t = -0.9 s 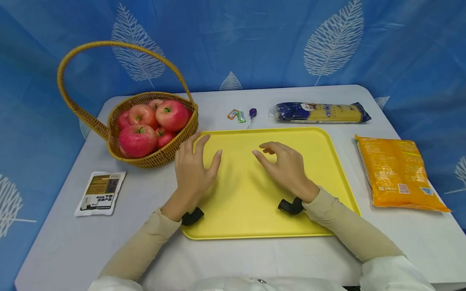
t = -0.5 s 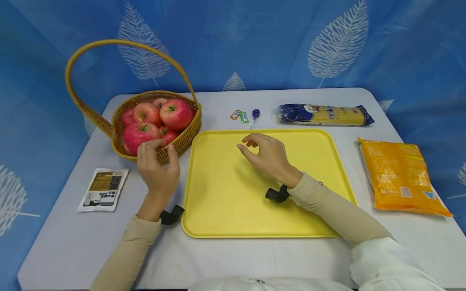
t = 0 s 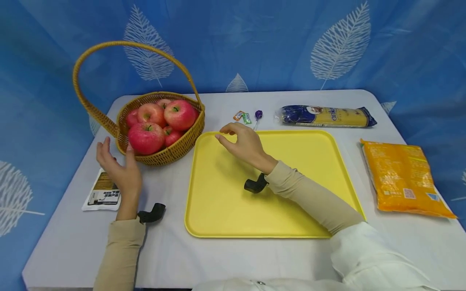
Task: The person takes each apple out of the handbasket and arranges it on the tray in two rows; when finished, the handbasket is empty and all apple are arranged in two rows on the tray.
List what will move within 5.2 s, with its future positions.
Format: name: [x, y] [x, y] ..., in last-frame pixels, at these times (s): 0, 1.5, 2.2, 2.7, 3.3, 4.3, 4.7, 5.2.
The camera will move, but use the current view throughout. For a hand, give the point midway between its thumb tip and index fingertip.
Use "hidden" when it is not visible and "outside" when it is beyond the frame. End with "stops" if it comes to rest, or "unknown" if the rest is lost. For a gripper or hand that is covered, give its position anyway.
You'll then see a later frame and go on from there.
red apple: [180, 115] [180, 115] [175, 111] [175, 112] [176, 115] [204, 139] [206, 141] [203, 143]
right hand: [219, 134] [167, 103] [164, 115] [165, 119] [166, 121] [197, 144] stops

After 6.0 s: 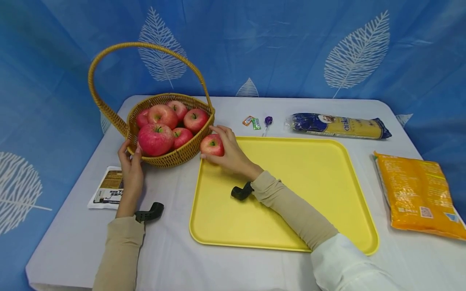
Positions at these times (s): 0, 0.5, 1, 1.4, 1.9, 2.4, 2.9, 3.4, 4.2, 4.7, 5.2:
red apple: [156, 140] [156, 140] [156, 140] [156, 140] [156, 140] [155, 139] [156, 140] [157, 140] [164, 140] [171, 148] [186, 145]
right hand: [206, 141] [191, 140] [169, 143] [158, 139] [150, 134] [149, 134] [147, 140] [148, 140] [158, 138] [161, 150] [178, 149]

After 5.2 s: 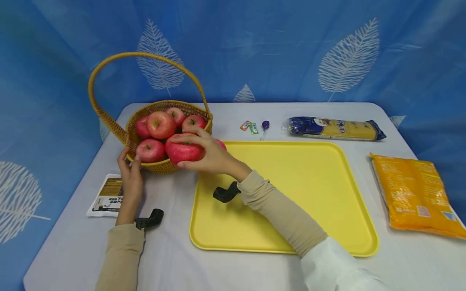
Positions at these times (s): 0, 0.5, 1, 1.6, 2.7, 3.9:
red apple: [185, 150] [224, 136] [251, 144] [256, 151] stops
right hand: [177, 153] [215, 138] [244, 145] [250, 152] [248, 150] [260, 131]

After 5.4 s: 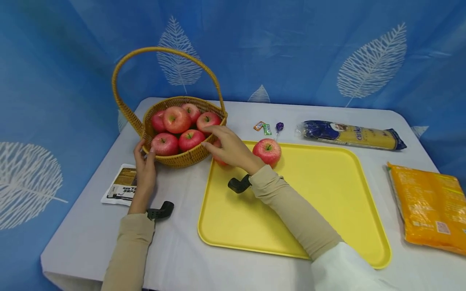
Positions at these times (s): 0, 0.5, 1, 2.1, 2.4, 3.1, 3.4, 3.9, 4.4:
right hand: [203, 137] [191, 128] [181, 121] [176, 116] [175, 116] [174, 113] [174, 116] stops

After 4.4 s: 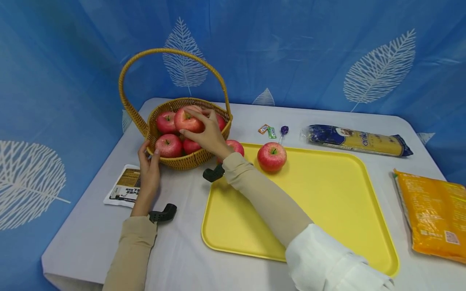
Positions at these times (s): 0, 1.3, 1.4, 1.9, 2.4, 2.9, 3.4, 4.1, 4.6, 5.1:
red apple: [189, 120] [224, 129] [234, 128] [290, 124] [316, 150] [315, 160] stops
right hand: [183, 119] [222, 129] [231, 127] [289, 124] [315, 147] [315, 157] [318, 156] [325, 154] [328, 153] [329, 152]

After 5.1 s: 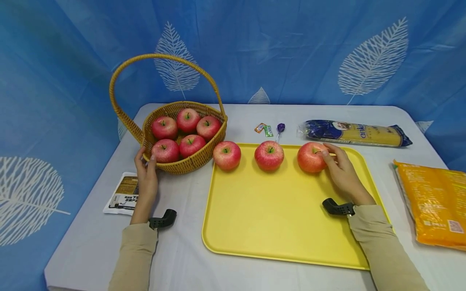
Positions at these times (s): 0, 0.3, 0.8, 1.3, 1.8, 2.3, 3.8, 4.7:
right hand: [326, 147] [327, 143] [283, 140] [223, 147] [192, 142] [184, 136] [183, 142] [180, 136]

